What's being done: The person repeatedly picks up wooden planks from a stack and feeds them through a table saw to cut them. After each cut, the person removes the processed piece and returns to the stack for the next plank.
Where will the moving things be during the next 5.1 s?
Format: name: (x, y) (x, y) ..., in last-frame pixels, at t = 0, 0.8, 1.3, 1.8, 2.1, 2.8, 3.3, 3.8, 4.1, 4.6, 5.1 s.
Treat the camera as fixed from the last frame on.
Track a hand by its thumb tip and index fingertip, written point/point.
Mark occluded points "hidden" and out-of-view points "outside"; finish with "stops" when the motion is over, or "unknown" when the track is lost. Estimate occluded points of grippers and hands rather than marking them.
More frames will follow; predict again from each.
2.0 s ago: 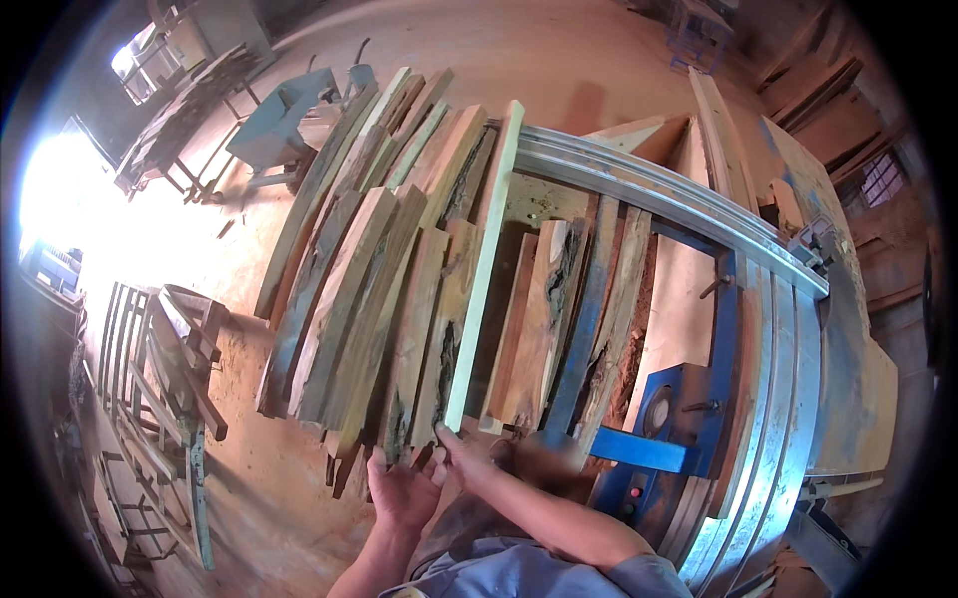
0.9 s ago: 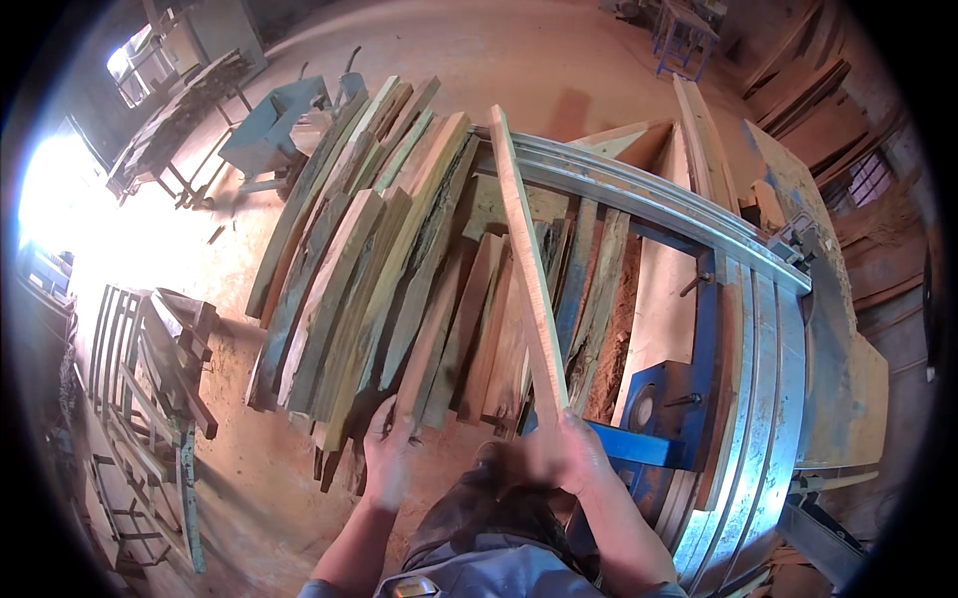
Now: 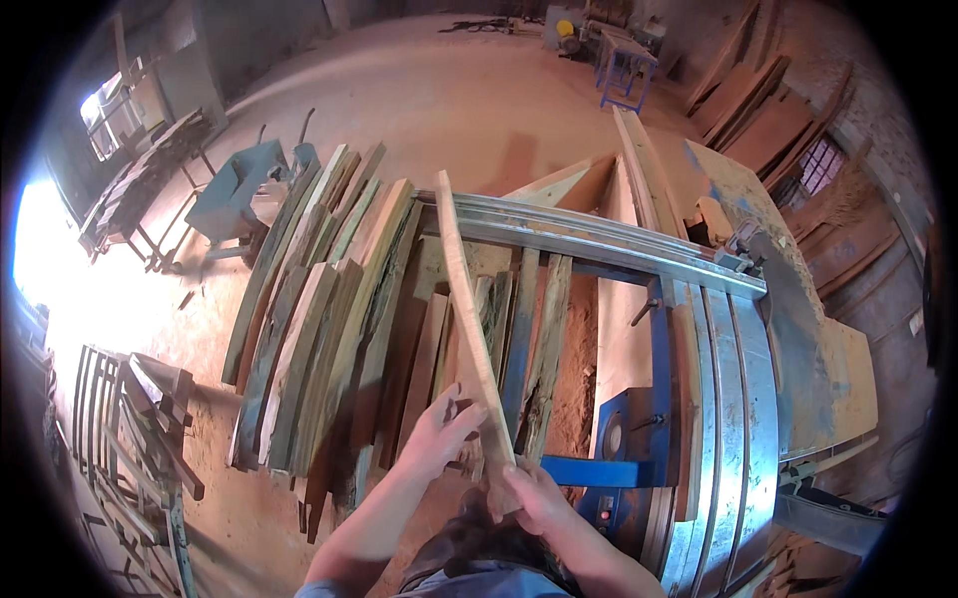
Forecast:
long pale wooden plank: (470, 332) (457, 359) (570, 340) (685, 359) (713, 366) (711, 327) (729, 324) (734, 331) (736, 328) (745, 323) (758, 330)
metal sliding saw table with fence: (730, 419) (736, 428) (739, 447) (725, 457) (726, 449) (742, 411) (742, 411) (742, 411) (732, 414) (727, 411) (733, 405)
left hand: (476, 407)/(462, 393) (424, 384)/(477, 393) (517, 427)/(541, 449) (594, 440)/(585, 446) (651, 399)/(643, 390) (671, 328)/(675, 314) (696, 316)/(704, 299) (699, 320)/(705, 308) (697, 320)/(704, 310) (716, 318)/(719, 306) (694, 308)/(700, 267)
right hand: (506, 467)/(490, 463) (580, 467)/(596, 449) (566, 474)/(583, 459) (557, 477)/(570, 460) (559, 477)/(564, 462) (708, 469)/(712, 458) (684, 483)/(709, 467) (678, 490)/(692, 477) (714, 495)/(734, 488) (710, 501)/(732, 491) (705, 494)/(727, 489)

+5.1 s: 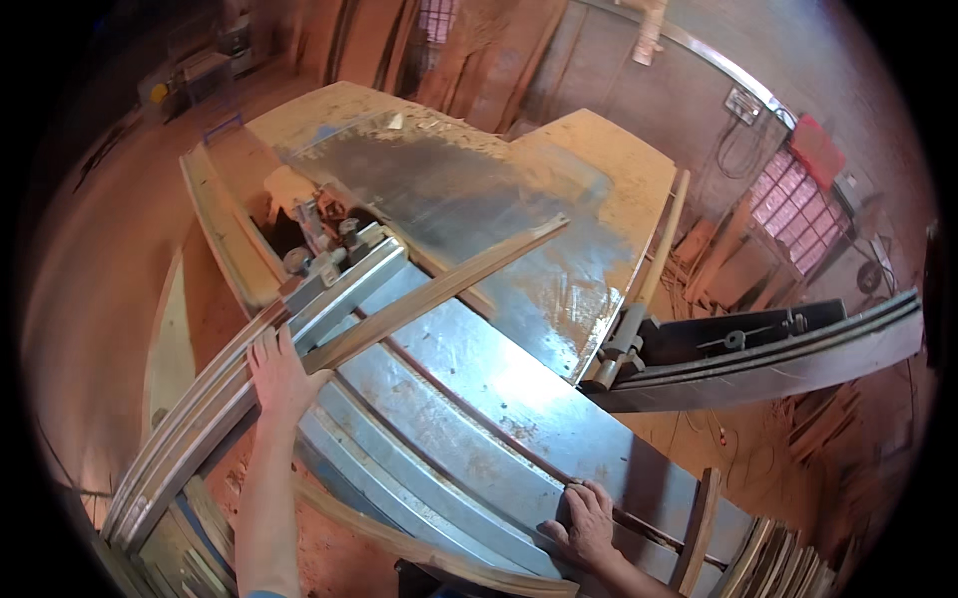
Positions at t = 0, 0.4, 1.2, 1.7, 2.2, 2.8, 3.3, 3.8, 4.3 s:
long pale wooden plank: (427, 298) (422, 279) (375, 289) (375, 298) (379, 292) (381, 289) (378, 293) (376, 293) (386, 283)
left hand: (323, 374)/(282, 327) (320, 368)/(282, 325) (330, 357)/(292, 322) (301, 402)/(267, 387) (294, 398)/(278, 393) (308, 387)/(283, 380) (344, 336)/(323, 314) (336, 338)/(331, 338) (338, 345)/(319, 329)
right hand: (546, 526)/(567, 493) (542, 527)/(564, 493) (561, 519)/(579, 487) (565, 518)/(579, 487) (567, 517)/(578, 489) (566, 520)/(578, 490) (565, 516)/(581, 486) (566, 516)/(580, 486) (555, 526)/(573, 493)

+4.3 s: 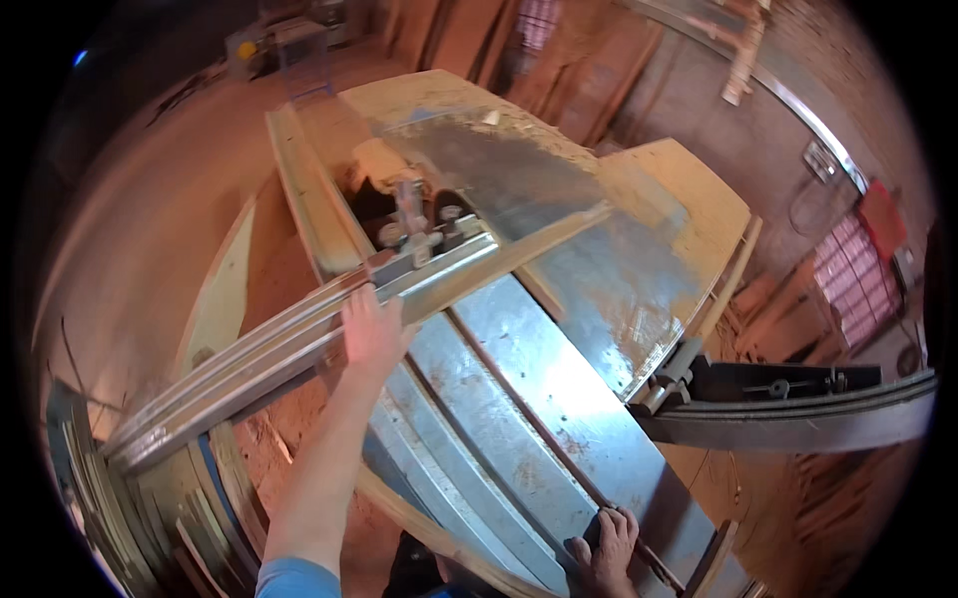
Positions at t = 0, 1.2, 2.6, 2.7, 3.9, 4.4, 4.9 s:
long pale wooden plank: (476, 275) (492, 267) (473, 279) (474, 278) (489, 266) (487, 283) (529, 357)
left hand: (414, 325)/(398, 305) (410, 324)/(394, 297) (407, 336)/(401, 322) (407, 336)/(402, 323) (403, 323)/(399, 315) (402, 328)/(402, 318) (489, 446)/(460, 413)
right hand: (576, 544)/(602, 516) (562, 547)/(593, 518) (582, 542)/(601, 515) (583, 542)/(602, 515) (568, 543)/(594, 517) (567, 541)/(592, 516) (579, 513)/(597, 494)

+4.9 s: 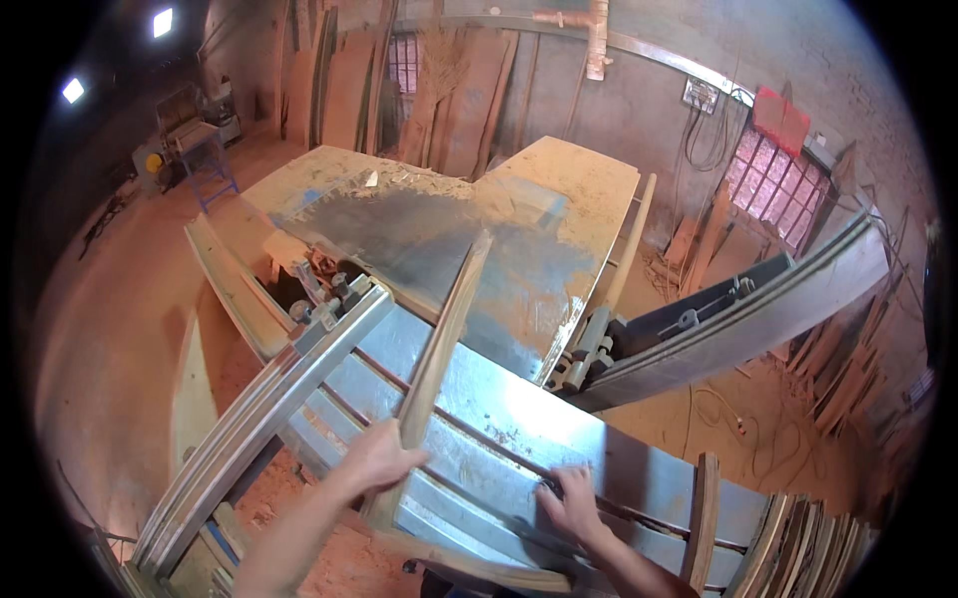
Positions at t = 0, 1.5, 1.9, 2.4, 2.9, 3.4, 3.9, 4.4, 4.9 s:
long pale wooden plank: (431, 374) (378, 386) (391, 364) (388, 353) (381, 349) (371, 343) (377, 326) stops
metal sliding saw table with fence: (464, 460) (464, 460) (464, 460) (464, 460) (464, 460) (464, 460) (462, 445) stops
left hand: (423, 455)/(395, 437) (338, 434)/(326, 419) (351, 410)/(337, 395) (352, 400)/(334, 389) (349, 395)/(330, 381) (344, 393)/(326, 383) (335, 395)/(319, 387) (330, 392)/(295, 370) (332, 392)/(298, 372)
right hand: (538, 492)/(549, 471) (531, 485)/(538, 452) (537, 493)/(545, 462) (535, 492)/(540, 464) (535, 492)/(540, 464) (536, 494)/(542, 467) stops

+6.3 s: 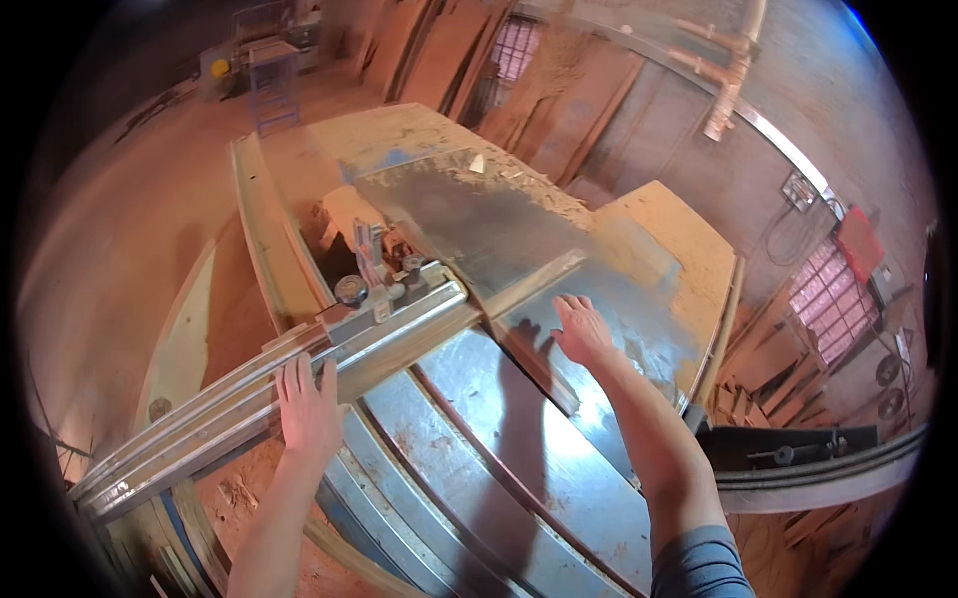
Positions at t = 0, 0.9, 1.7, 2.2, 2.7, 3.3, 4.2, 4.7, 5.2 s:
long pale wooden plank: (401, 353) (386, 372) (562, 539) stops
short pale wooden piece: (534, 284) (636, 428) outside outside outside outside outside outside outside
metal sliding saw table with fence: (486, 501) (480, 500) (581, 577) stops
left hand: (341, 402)/(327, 365) (329, 424)/(322, 402) outside/(581, 574) outside outside unknown
right hand: (556, 333)/(557, 304) (628, 446)/(646, 418) outside outside unknown

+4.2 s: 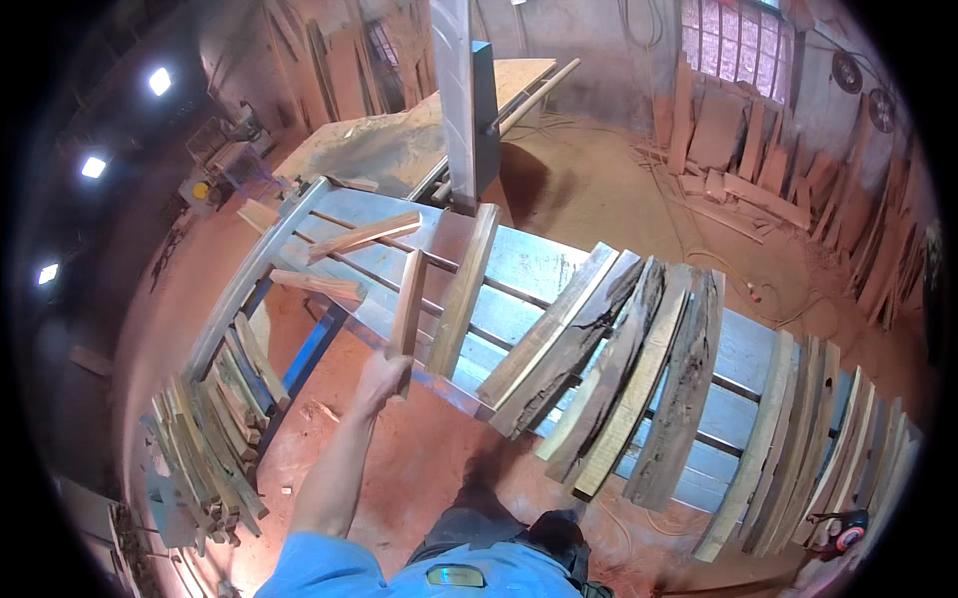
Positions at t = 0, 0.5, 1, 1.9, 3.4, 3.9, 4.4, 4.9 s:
short pale wooden piece: (407, 320) (413, 303) (413, 303) (413, 303) (378, 320) (243, 411) (178, 534) (193, 552)
orange and black tape measure: (846, 535) (429, 457) (358, 414) (347, 400) (505, 316) (466, 315) hidden hidden
metal sliding saw table with fence: (386, 262) (386, 262) (386, 262) (386, 262) (386, 262) (377, 264) (298, 273) (270, 277)
left hand: (409, 355)/(407, 360) (411, 409)/(428, 377) (366, 427)/(377, 399) (364, 400)/(370, 411) (356, 369)/(373, 367) (246, 453)/(268, 432) (207, 550)/(214, 546) (207, 563)/(212, 565)

